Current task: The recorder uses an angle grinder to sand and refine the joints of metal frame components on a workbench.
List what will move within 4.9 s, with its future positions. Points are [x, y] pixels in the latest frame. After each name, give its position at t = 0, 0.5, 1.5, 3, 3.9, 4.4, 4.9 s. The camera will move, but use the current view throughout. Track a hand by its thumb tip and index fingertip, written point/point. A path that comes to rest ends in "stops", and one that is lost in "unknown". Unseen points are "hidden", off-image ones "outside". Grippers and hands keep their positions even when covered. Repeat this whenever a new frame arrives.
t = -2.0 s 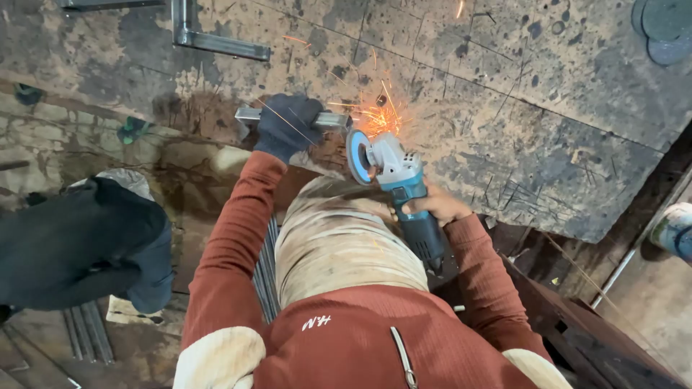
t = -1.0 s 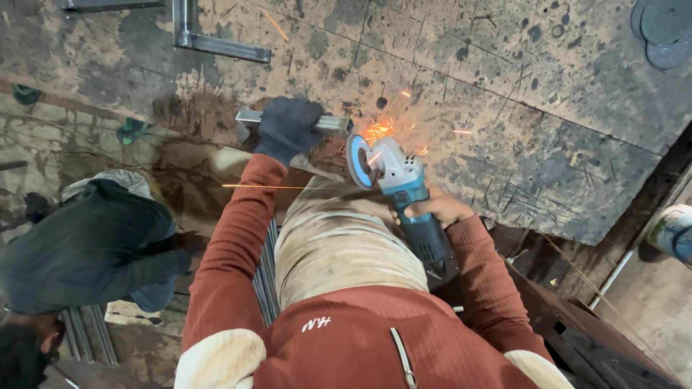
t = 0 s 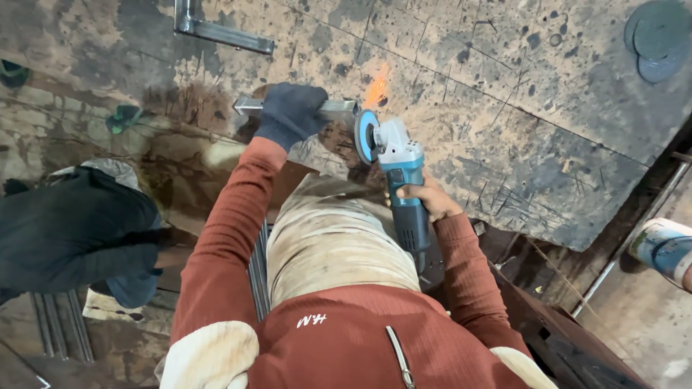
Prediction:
teal angle grinder with blue disc: [402, 176] [403, 172] [404, 181] [397, 151] [392, 162] [398, 152] [407, 181]
welded square-tube metal frame: [320, 107] [319, 107] [320, 110] [322, 94] [321, 94] [321, 102] [314, 133]
left hand: [326, 113]/[318, 107] [325, 113]/[318, 107] [324, 118]/[317, 107] [329, 101]/[319, 94] [328, 98]/[315, 96] [324, 113]/[315, 101] [324, 126]/[311, 127]
right hand: [401, 193]/[397, 173] [403, 190]/[397, 170] [404, 200]/[396, 176] [392, 174]/[395, 149] [387, 190]/[397, 152] [393, 182]/[400, 147] [406, 203]/[400, 174]

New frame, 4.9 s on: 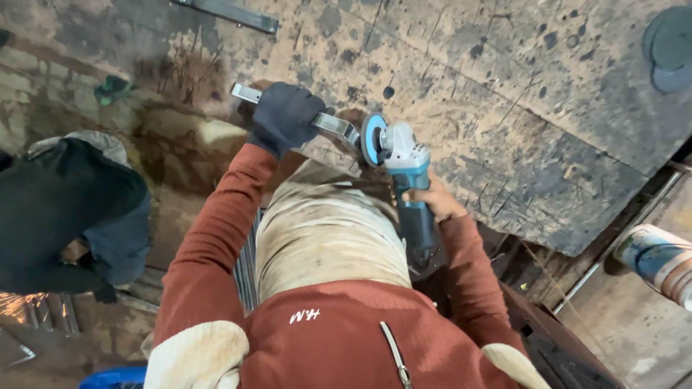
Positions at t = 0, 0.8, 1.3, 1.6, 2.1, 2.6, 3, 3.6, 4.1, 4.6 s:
teal angle grinder with blue disc: [408, 176] [406, 177] [405, 167] [403, 160] [397, 174] [394, 179] [390, 174] [389, 171] [425, 190] [422, 206]
welded square-tube metal frame: [318, 119] [297, 143] [292, 139] [292, 137] [300, 128] [303, 115] [304, 108] [303, 102] [323, 69] [321, 108]
left hand: [330, 112]/[316, 112] [302, 136]/[303, 123] [301, 132]/[300, 123] [295, 128]/[296, 119] [304, 119]/[299, 117] [307, 114]/[303, 107] [308, 115]/[303, 101] [309, 112]/[304, 94] [323, 76]/[320, 60] [318, 114]/[319, 96]
right hand: [406, 199]/[401, 168] [413, 202]/[404, 170] [419, 194]/[412, 158] [411, 192]/[399, 155] [399, 199]/[392, 167] [393, 207]/[393, 166] [389, 200]/[391, 163] [387, 201]/[389, 162] [412, 218]/[415, 191] [408, 229]/[417, 208]

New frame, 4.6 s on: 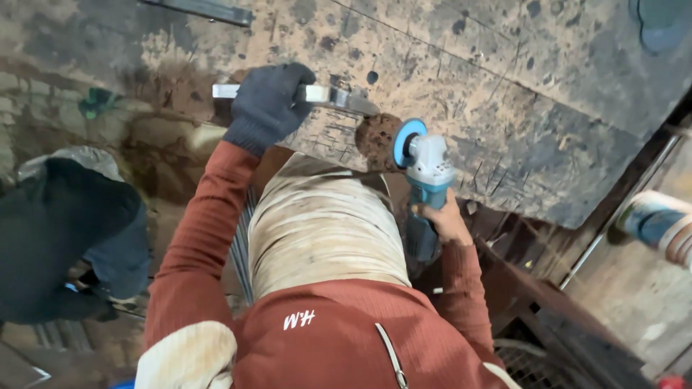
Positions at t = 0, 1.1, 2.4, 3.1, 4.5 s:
teal angle grinder with blue disc: [428, 184] [415, 170] [413, 174] [416, 170] [399, 172]
welded square-tube metal frame: [311, 94] [320, 136] [314, 146] [316, 149] [323, 149]
left hand: [309, 101]/[308, 82] [330, 130]/[317, 130] [323, 133]/[306, 132] [321, 140]/[318, 136] [335, 142]/[328, 136]
right hand: [417, 208]/[424, 187] [402, 196]/[411, 174] [400, 201]/[409, 170] [401, 198]/[412, 168] [389, 207]/[396, 170]

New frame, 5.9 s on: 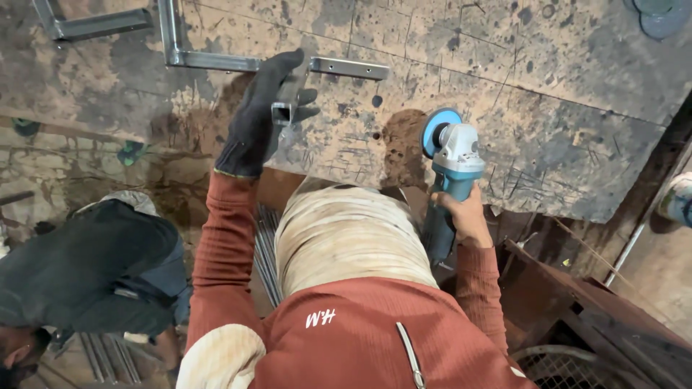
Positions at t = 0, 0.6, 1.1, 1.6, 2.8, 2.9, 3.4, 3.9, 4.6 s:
teal angle grinder with blue disc: [455, 176] [456, 177] [466, 178] [480, 169] [421, 169] [417, 168] [387, 155] [390, 155] [394, 156]
welded square-tube metal frame: [302, 76] [297, 62] [275, 64] [275, 64] [359, 112] [375, 110] [384, 125] [395, 128] [396, 128]
left hand: [287, 81]/[298, 59] [254, 32]/[266, 7] [240, 82]/[258, 84] [260, 138]/[269, 132] [353, 130]/[348, 96] [366, 137]/[364, 107] [370, 156]/[364, 135] [375, 160]/[383, 131] [375, 163]/[384, 133]
right hand: [438, 197]/[445, 178] [438, 197]/[446, 177] [446, 198]/[460, 179] [461, 191]/[473, 169] [405, 192]/[417, 170] [399, 186]/[415, 166] [377, 183]/[405, 155] [380, 181]/[405, 159] [383, 184]/[415, 159]

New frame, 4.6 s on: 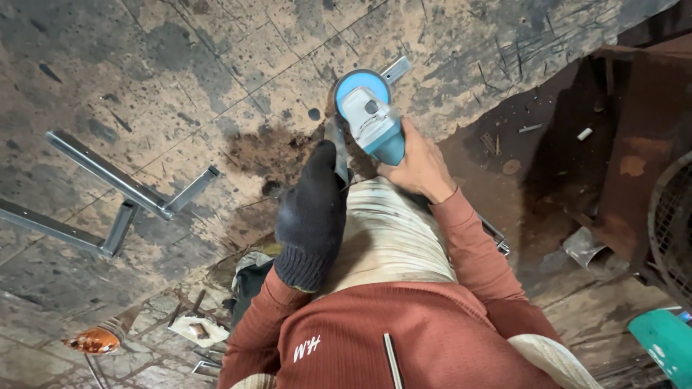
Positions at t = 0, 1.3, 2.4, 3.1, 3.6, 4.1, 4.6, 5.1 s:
teal angle grinder with blue disc: [377, 132] [375, 128] [368, 126] [365, 123] [371, 130] [368, 127] [375, 126] [367, 125]
left hand: [340, 175]/[326, 145] [341, 178]/[329, 144] [343, 173]/[329, 145] [343, 173]/[328, 146] [342, 169]/[323, 145] [344, 167]/[323, 146] [327, 157]/[304, 131] [341, 159]/[317, 136]
right hand: [382, 167]/[402, 118] [382, 162]/[401, 118] [380, 166]/[392, 126] [380, 163]/[391, 120] [381, 169]/[396, 128] stops

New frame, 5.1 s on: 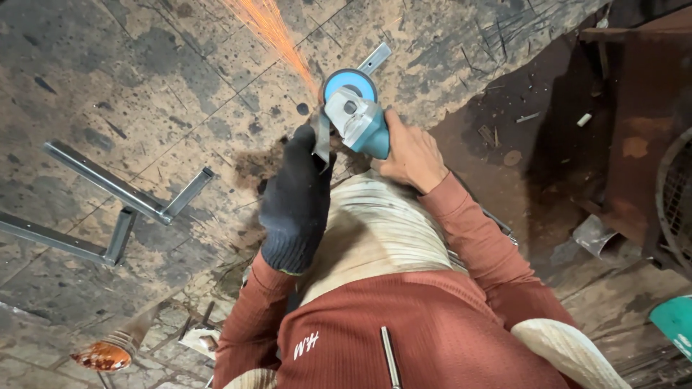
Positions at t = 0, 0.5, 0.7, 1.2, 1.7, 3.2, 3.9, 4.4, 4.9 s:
teal angle grinder with blue disc: [360, 122] [355, 106] [358, 112] [355, 109] [353, 100] [369, 91] [370, 90] [360, 67] [440, 69]
welded square-tube metal frame: [321, 122] [320, 122] [319, 122] [319, 121] [325, 119] [305, 64] [314, 75] [326, 83] [289, 59]
left hand: [333, 155]/[307, 133] [331, 158]/[306, 131] [330, 157]/[306, 130] [330, 154]/[308, 133] [330, 150]/[324, 118] [269, 11]/outside [308, 48]/[279, 23] [334, 94]/[315, 70] [306, 142]/[305, 117]
right hand: [377, 161]/[387, 119] [373, 144]/[382, 100] [376, 150]/[383, 108] [373, 148]/[381, 100] [373, 139]/[378, 95] [374, 132]/[389, 87] [379, 129]/[395, 87] [369, 109]/[384, 64] [424, 105]/[444, 75]

